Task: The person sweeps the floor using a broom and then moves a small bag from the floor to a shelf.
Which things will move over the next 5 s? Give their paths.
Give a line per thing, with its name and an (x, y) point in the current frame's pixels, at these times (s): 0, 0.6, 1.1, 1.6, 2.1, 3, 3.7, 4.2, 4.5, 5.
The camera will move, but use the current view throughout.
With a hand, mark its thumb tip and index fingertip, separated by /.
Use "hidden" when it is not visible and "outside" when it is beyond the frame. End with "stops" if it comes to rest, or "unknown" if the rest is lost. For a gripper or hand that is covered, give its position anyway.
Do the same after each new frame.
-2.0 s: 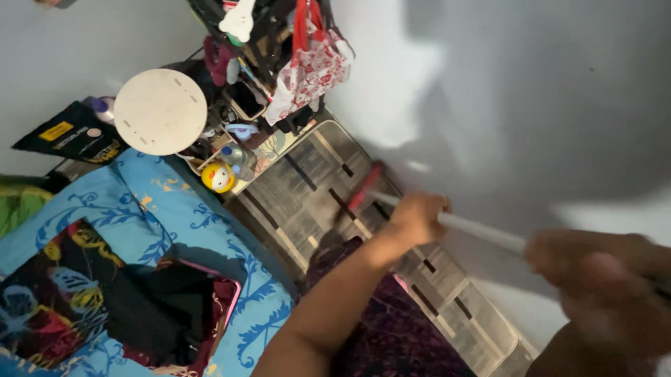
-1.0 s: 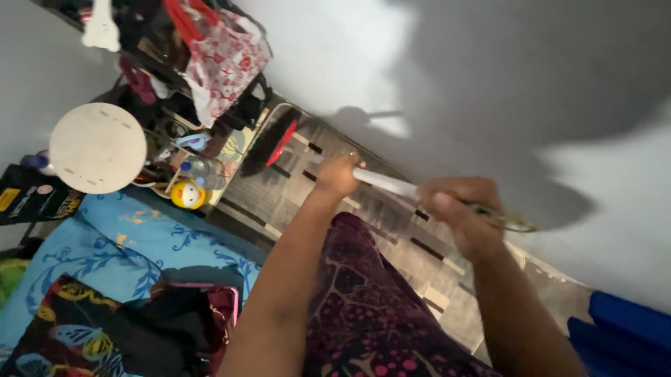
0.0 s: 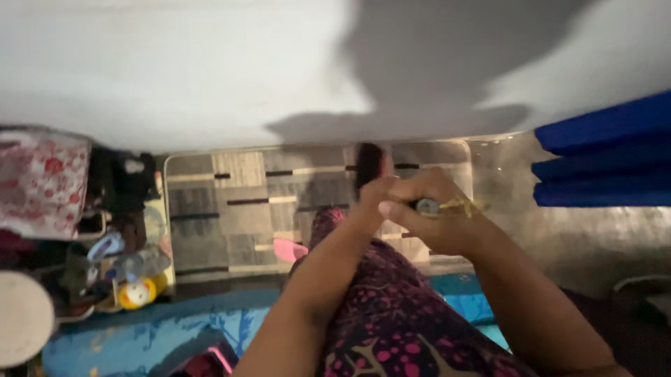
broom with red head and grey handle: (390, 192) (428, 167) (486, 183) (487, 187) (517, 216) (580, 367) outside outside outside outside
left hand: (403, 191)/(404, 182) (415, 178)/(413, 176) (458, 191)/(455, 189) (470, 199)/(471, 194) (486, 225)/(483, 224) (524, 362)/(518, 351) outside outside outside outside
right hand: (392, 206)/(416, 219) (503, 148)/(514, 174) (591, 205)/(577, 203) (530, 196)/(533, 201) outside outside outside outside outside outside

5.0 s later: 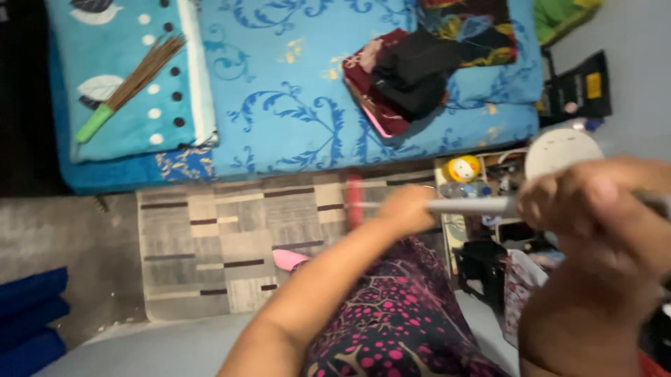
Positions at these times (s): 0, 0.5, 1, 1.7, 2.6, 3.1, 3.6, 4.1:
broom with red head and grey handle: (435, 206) (255, 230) (274, 231) (190, 238) (170, 254) (89, 309) (94, 360) (32, 376)
left hand: (424, 218)/(427, 211) (278, 215)/(270, 220) (312, 218)/(311, 218) (237, 215)/(237, 216) (214, 229)/(215, 231) (149, 265)/(148, 271) (143, 303)/(142, 309) (105, 315)/(101, 317)
right hand: (586, 191)/(581, 232) (311, 244)/(327, 250) (239, 236)/(264, 250) (153, 250)/(184, 273) (109, 279)/(127, 279) outside/(6, 309) outside outside

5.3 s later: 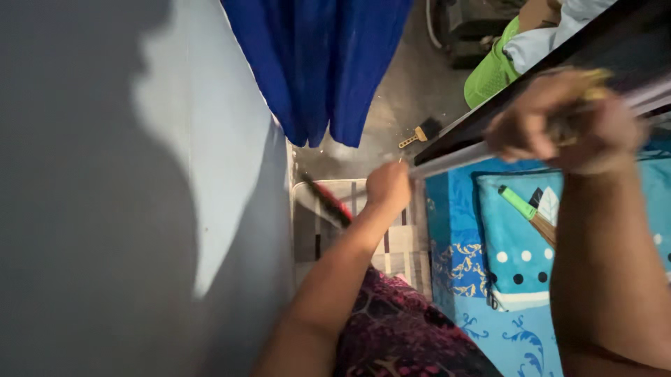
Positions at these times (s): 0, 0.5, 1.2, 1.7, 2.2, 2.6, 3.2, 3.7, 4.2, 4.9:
broom with red head and grey handle: (414, 173) (413, 125) (418, 117) (392, 145) (512, 93) (484, 129) (472, 77) (509, 109) (511, 125) (553, 89)
left hand: (401, 173)/(401, 171) (399, 131)/(390, 134) (394, 127)/(387, 128) (376, 154)/(372, 154) (469, 130)/(467, 127) (464, 162)/(455, 156) (489, 97)/(476, 91) (521, 133)/(510, 126) (518, 142)/(512, 133) (538, 153)/(538, 113)
right hand: (596, 117)/(546, 161) (483, 143)/(489, 155) (477, 154)/(481, 163) (413, 143)/(420, 147) outside/(635, 95) (598, 40)/(578, 109) (540, 79)/(617, 29) (537, 151)/(551, 134) (531, 157)/(539, 139) (551, 162)/(558, 151)

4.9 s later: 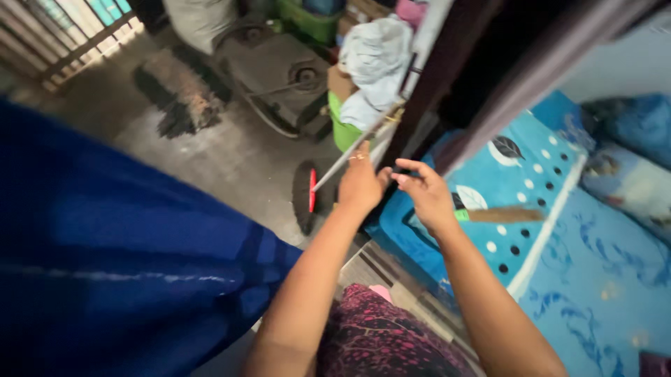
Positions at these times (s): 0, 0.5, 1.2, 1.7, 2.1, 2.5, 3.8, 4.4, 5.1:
folded black garment: hidden outside outside outside outside outside outside outside (642, 353)
left hand: (389, 171)/(362, 142) (414, 189)/(394, 157) (609, 318)/(596, 289) outside/(668, 351) outside outside outside/(664, 337) outside (664, 353)/(652, 352)
right hand: (401, 179)/(398, 164) (451, 198)/(447, 183) outside outside outside outside outside outside outside

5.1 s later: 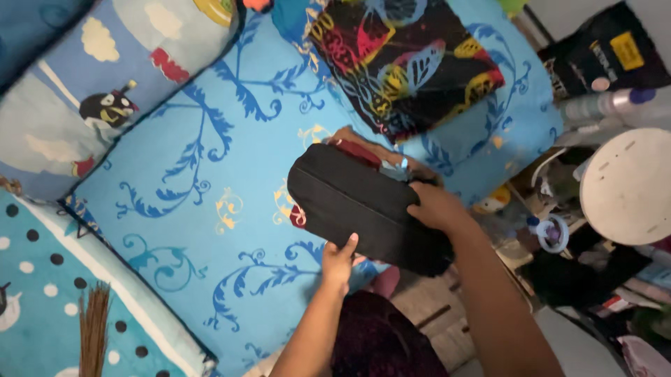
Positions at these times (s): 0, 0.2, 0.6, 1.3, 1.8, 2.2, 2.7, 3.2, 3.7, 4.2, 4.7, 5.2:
folded black garment: (367, 209) (362, 202) (369, 207) (363, 213) (406, 308) outside (474, 350) (480, 336) (484, 332) (480, 323) stops
stack of folded maroon and pink clothes: (356, 183) (356, 183) (356, 183) (372, 183) (423, 272) (472, 349) (501, 344) (498, 334) (504, 328) (443, 318) stops
left hand: (356, 234)/(354, 238) (352, 233)/(350, 239) (281, 200)/(279, 202) (304, 161)/(321, 167) (359, 235)/(374, 244) (446, 299)/(446, 310) (482, 306)/(482, 313) (486, 301)/(488, 306) (474, 299)/(466, 298) (489, 335)/(476, 309) outside outside
right hand: (408, 208)/(408, 188) (404, 204)/(406, 175) (465, 196)/(460, 190) (432, 211)/(417, 209) (477, 300)/(459, 288) outside/(514, 359) outside outside/(532, 369) outside outside/(536, 376) outside outside

